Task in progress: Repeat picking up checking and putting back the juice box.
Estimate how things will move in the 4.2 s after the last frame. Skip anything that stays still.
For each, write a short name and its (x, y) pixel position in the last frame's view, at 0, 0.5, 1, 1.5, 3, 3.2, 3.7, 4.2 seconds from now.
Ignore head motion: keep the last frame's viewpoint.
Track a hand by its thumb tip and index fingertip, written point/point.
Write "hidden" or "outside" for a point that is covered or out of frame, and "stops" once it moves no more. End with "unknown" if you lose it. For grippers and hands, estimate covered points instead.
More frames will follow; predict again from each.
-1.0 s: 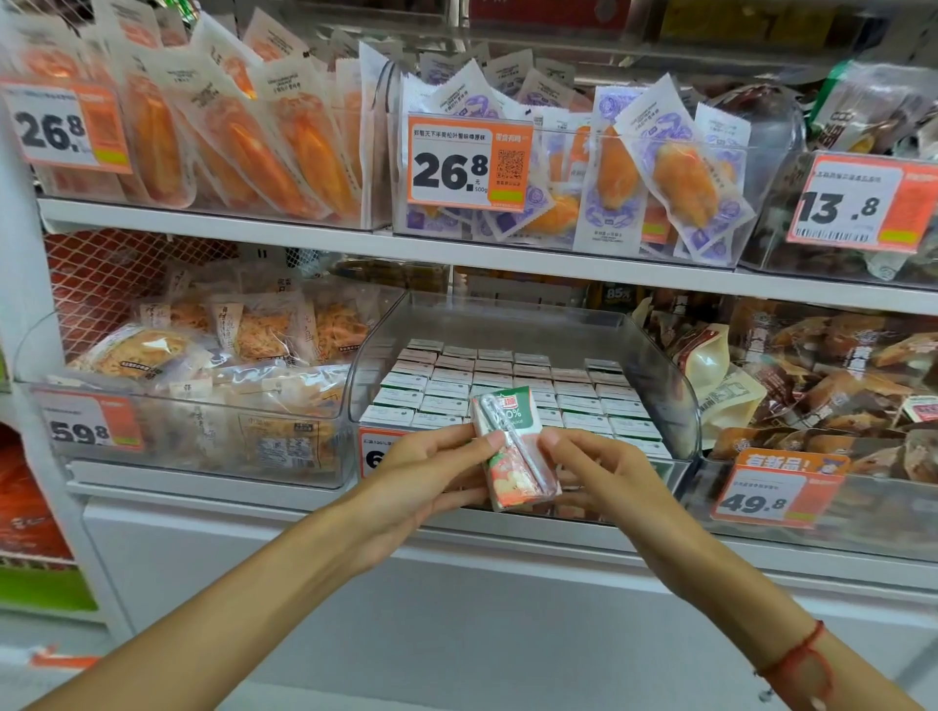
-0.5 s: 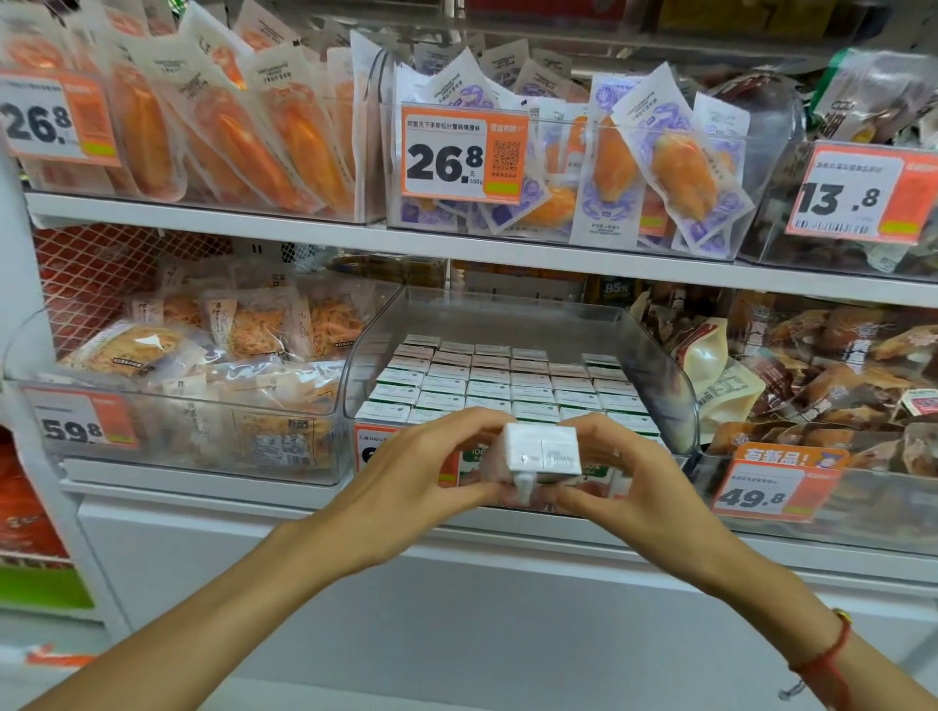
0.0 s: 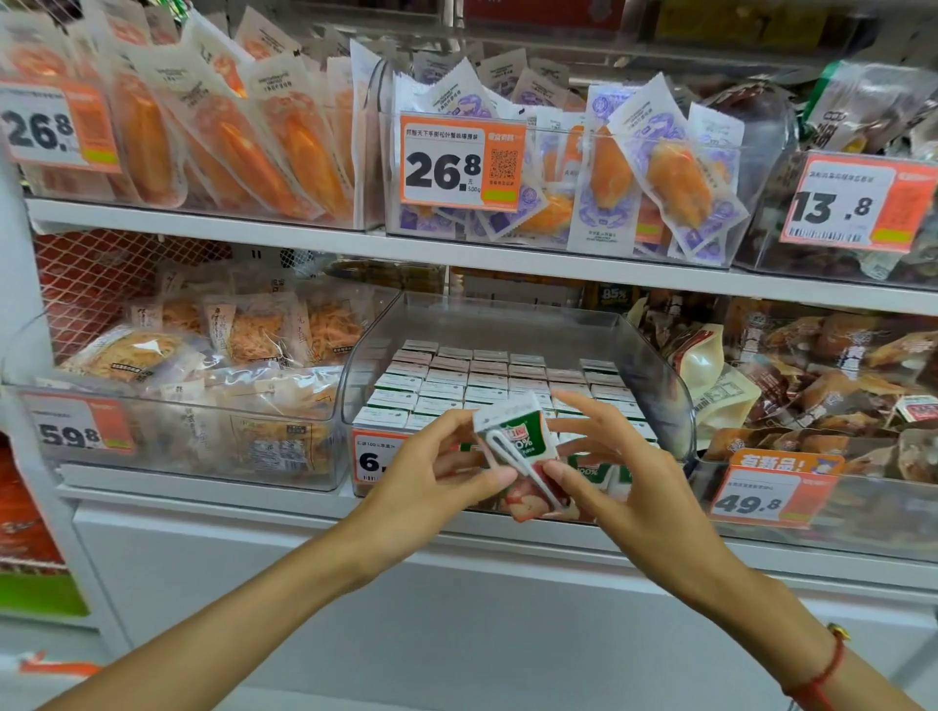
small green and white juice box: (522, 454) (503, 441) (515, 444) (517, 441) (571, 329) (578, 340) (580, 351) (581, 358)
left hand: (513, 473)/(509, 420) (485, 422)/(481, 389) (507, 410)/(515, 447) (513, 405)/(519, 447) (594, 341)/(565, 311) (586, 352)/(586, 323) (595, 360)/(599, 353) (582, 358)/(597, 353)
right hand: (550, 475)/(549, 389) (528, 484)/(520, 408) (555, 414)/(536, 413) (511, 476)/(521, 405) (667, 394)/(659, 376) stops

